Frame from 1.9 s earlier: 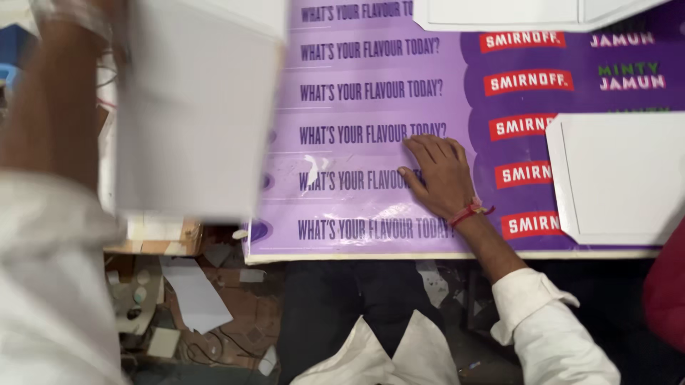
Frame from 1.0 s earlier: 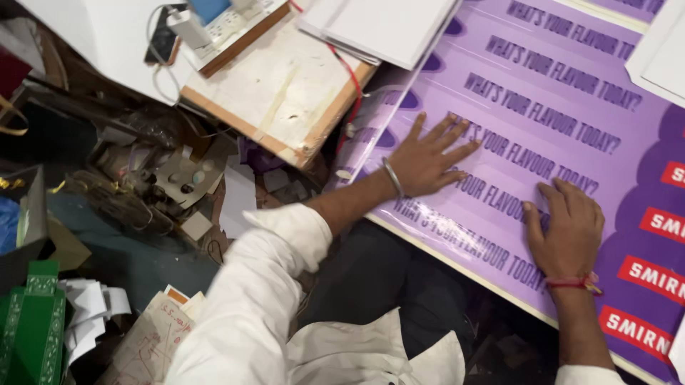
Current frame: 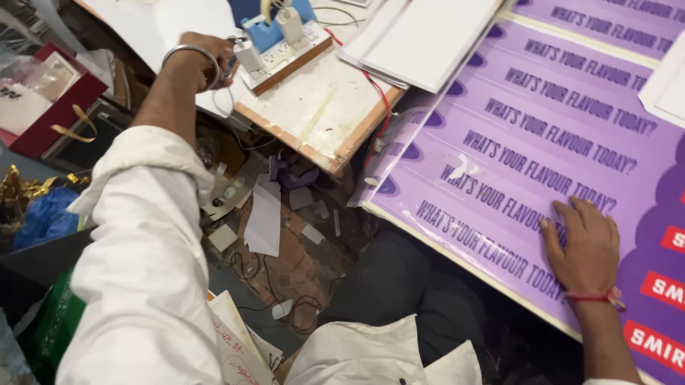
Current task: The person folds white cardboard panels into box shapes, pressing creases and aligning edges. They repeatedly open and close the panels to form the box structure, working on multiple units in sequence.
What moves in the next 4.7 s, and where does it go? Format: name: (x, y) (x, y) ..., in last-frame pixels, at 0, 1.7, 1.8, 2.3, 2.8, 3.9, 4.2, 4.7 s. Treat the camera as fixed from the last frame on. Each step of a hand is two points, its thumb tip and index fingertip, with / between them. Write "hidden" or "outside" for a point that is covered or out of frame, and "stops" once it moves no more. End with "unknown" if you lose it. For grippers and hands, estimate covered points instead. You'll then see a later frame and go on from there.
long white creased cardboard panel: (666, 86) hidden outside outside (664, 296) (519, 249) (517, 234) (533, 230)
left hand: (231, 49)/(229, 58) (502, 146)/(485, 148) (493, 128)/(480, 134) (450, 121)/(443, 127) (484, 163)/(468, 169) (461, 197)/(471, 159) (463, 179)/(474, 151) (467, 206)/(475, 167)

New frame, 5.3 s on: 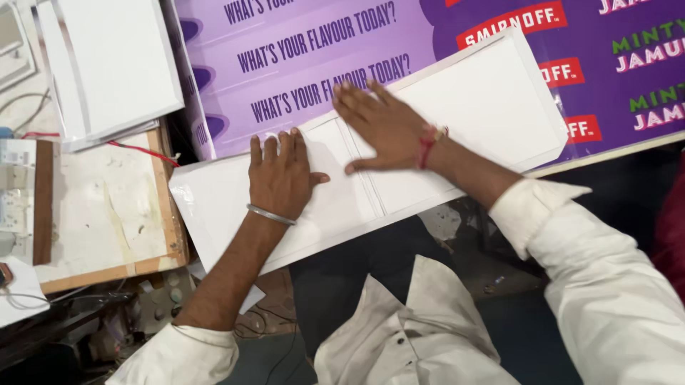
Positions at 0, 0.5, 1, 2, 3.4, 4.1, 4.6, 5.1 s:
left hand: (329, 176)/(291, 128) (327, 179)/(292, 129) (325, 180)/(293, 132) (324, 181)/(291, 133) (326, 182)/(290, 132) (327, 176)/(292, 132) (251, 199)/(230, 159) (254, 195)/(235, 168)
right hand: (342, 169)/(334, 97) (355, 142)/(361, 75) (388, 122)/(406, 62) (454, 131)/(447, 69) (323, 164)/(319, 109) (320, 169)/(317, 146) (321, 168)/(312, 137) (273, 191)/(257, 143)

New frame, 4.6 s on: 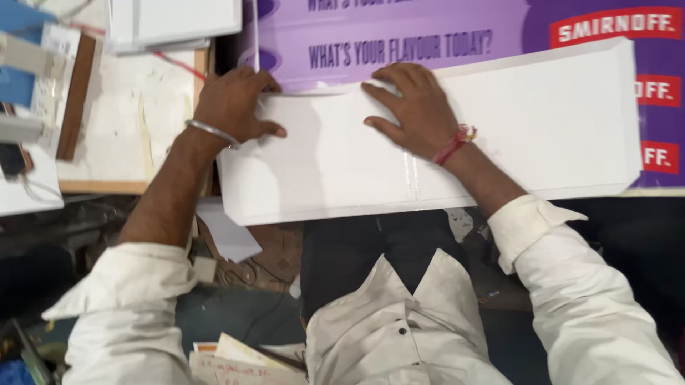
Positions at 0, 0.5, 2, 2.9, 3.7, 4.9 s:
long white creased cardboard panel: (409, 144) (416, 136) (404, 138) (416, 161) (462, 139) (383, 126)
left hand: (285, 138)/(274, 91) (290, 134)/(278, 101) (325, 133)/(319, 94) (360, 209)/(347, 198) (464, 174)/(484, 121) (455, 87)/(463, 47)
right hand: (366, 122)/(366, 86) (311, 134)/(307, 79) (325, 114)/(322, 98) (401, 141)/(413, 89) (557, 221)/(496, 191) (395, 196)/(377, 201)

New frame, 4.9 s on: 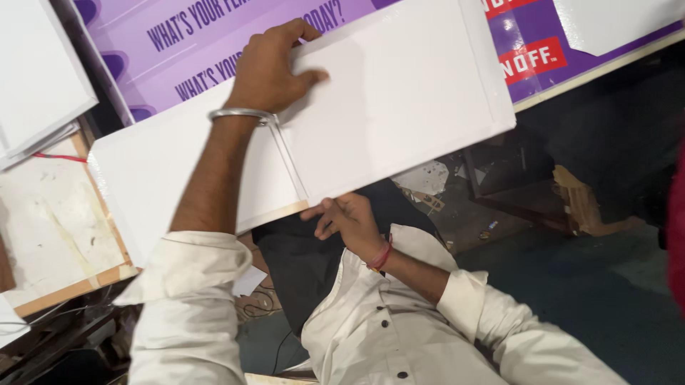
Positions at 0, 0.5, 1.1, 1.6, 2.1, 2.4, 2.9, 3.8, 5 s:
long white creased cardboard panel: (280, 144) (273, 157) (277, 171) (276, 170) (272, 165) (270, 161) (266, 158) (277, 161) (285, 168)
left hand: (326, 82)/(314, 45) (313, 110)/(293, 65) (317, 124)/(301, 89) (336, 136)/(306, 100) (332, 138)/(305, 87) (330, 137)/(304, 84) (329, 133)/(302, 80) (260, 138)/(233, 115) (286, 169)/(249, 125)
right hand: (324, 201)/(314, 211) (345, 108)/(338, 36) (405, 88)/(386, 45) (329, 76)/(323, 32) (347, 117)/(354, 58) (354, 128)/(379, 52) (366, 123)/(384, 53) (295, 147)/(271, 90) (337, 157)/(337, 86)

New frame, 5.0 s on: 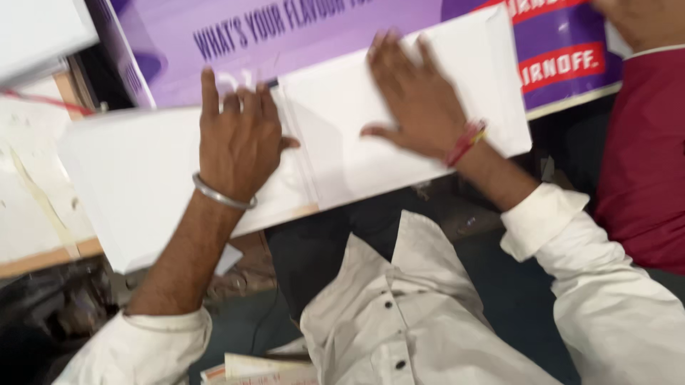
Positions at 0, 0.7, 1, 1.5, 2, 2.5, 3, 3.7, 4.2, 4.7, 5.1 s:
long white creased cardboard panel: (298, 144) (293, 145) (302, 146) (342, 122) (337, 115) (341, 110) (339, 111) (343, 115) (345, 119) (374, 109) (370, 113)
left hand: (296, 145)/(259, 90) (294, 145)/(254, 89) (296, 145)/(256, 92) (249, 177)/(210, 141) (257, 165)/(224, 152) (244, 177)/(216, 165) (220, 202)/(181, 193) (287, 164)/(227, 134) (274, 193)/(214, 170) (372, 109)/(310, 68) (348, 157)/(292, 128)
right hand: (357, 137)/(367, 58) (343, 204)/(310, 129) (349, 181)/(318, 168) (389, 178)/(366, 113) (279, 184)/(234, 127) (271, 177)/(246, 128) (269, 177)/(243, 125) (270, 156)/(248, 131) (268, 136)/(249, 120) (336, 55)/(314, 39) (331, 67)/(316, 52)

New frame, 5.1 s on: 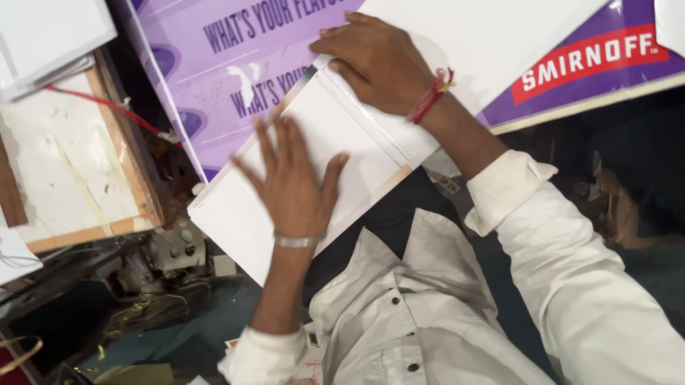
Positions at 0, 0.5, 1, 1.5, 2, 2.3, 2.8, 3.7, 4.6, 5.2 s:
long white creased cardboard panel: (369, 110) (357, 117) (359, 126) (302, 119) (303, 95) (303, 119) (414, 96) (316, 214) (333, 167) (330, 167)
left hand: (345, 154)/(292, 122) (335, 235)/(343, 234) (271, 231)/(274, 214) (165, 218)/(198, 225) (114, 195)/(159, 196) (128, 157)/(148, 158) (352, 182)/(374, 145) (266, 314)/(270, 290) (206, 155)/(220, 109) (235, 18)/outside
right hand: (331, 63)/(315, 47) (320, 73)/(309, 62) (328, 90)/(318, 71) (418, 188)/(414, 181) (491, 138)/(464, 156) (501, 174)/(497, 165) (436, 252)/(448, 232) (452, 176)/(447, 168) outside outside

